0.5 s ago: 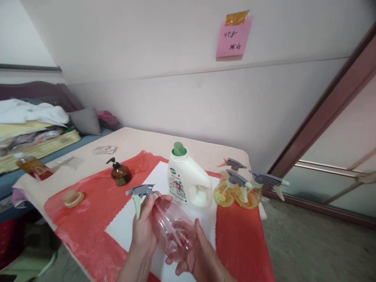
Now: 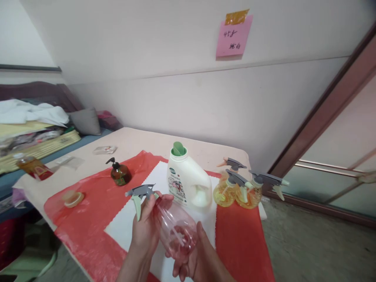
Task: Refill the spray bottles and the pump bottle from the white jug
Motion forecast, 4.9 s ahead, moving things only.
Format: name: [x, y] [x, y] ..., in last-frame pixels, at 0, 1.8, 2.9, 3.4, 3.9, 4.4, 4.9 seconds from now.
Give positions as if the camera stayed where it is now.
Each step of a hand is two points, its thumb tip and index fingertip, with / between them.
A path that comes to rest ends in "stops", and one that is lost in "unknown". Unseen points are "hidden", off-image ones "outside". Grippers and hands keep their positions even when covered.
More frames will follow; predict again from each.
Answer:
pink transparent spray bottle: [174, 227] [243, 221] [241, 217] stops
dark green pump bottle: [121, 175] [121, 175] [121, 175] [124, 175] [149, 205] [174, 233] [170, 230]
black pump head with white tube: [113, 163] [113, 163] [113, 163] [114, 164] [124, 180] [153, 195] [148, 197]
left hand: [153, 194]/[159, 195] [185, 212]/[184, 205] [143, 189]/[143, 190] [122, 164]/[113, 164] [134, 185]/[140, 182] [157, 199]/[164, 200] [157, 200]/[163, 199]
right hand: [198, 217]/[173, 227] [233, 225]/[250, 206] unknown

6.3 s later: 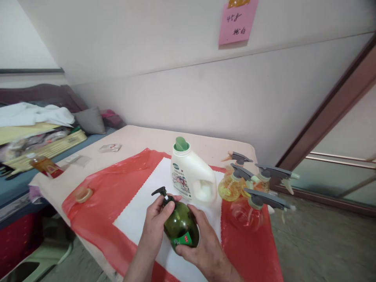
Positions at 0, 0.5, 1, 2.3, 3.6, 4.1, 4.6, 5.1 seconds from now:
dark green pump bottle: [180, 226] [179, 237] [178, 238] [177, 226] [179, 219] stops
black pump head with white tube: [165, 196] [163, 197] [162, 196] [154, 194] stops
left hand: [173, 202]/[176, 199] [168, 203]/[173, 201] [167, 201]/[173, 200] [161, 196]/[166, 195] [159, 195]/[165, 193] [160, 196]/[165, 193] [158, 196]/[164, 193] [156, 195]/[163, 193]
right hand: [182, 248]/[188, 206] [194, 237]/[180, 210] [193, 251]/[179, 213] [197, 218]/[181, 210] [185, 240]/[195, 204] [202, 210]/[178, 215] [198, 211]/[182, 212] [200, 226]/[188, 204]

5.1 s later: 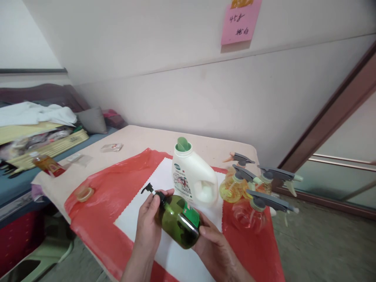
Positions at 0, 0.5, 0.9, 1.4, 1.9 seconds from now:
black pump head with white tube: [153, 192] [156, 192] [149, 193] [121, 194] [154, 197]
left hand: [157, 195]/[164, 193] [161, 196]/[167, 195] [151, 193]/[158, 191] [117, 189]/[127, 189] [154, 191]/[161, 198]
right hand: [201, 227]/[189, 205] [199, 211]/[175, 220] [195, 218]/[184, 208] [195, 221]/[186, 209] [190, 221]/[182, 208]

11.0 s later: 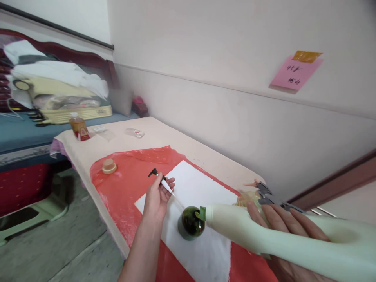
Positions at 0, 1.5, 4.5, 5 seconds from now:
white jug with green spout: [288, 237] [289, 229] hidden hidden
right hand: [277, 240]/[250, 212] [270, 229]/[242, 206] unknown

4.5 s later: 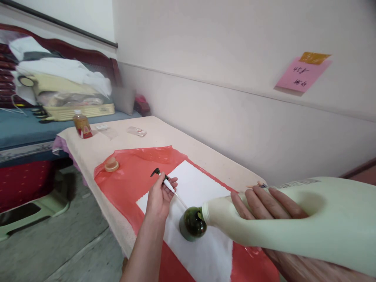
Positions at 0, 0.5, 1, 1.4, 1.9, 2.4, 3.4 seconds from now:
dark green pump bottle: [193, 224] [193, 224] [193, 224] [193, 224] [193, 224] [197, 223] [208, 221]
black pump head with white tube: [164, 179] [164, 179] [160, 179] [163, 177] [195, 185] [200, 192] [198, 190]
left hand: [164, 173]/[169, 177] [164, 174]/[168, 177] [160, 173]/[163, 177] [163, 171]/[167, 175] [203, 185]/[202, 186] [209, 196]/[206, 195] [205, 192]/[204, 193]

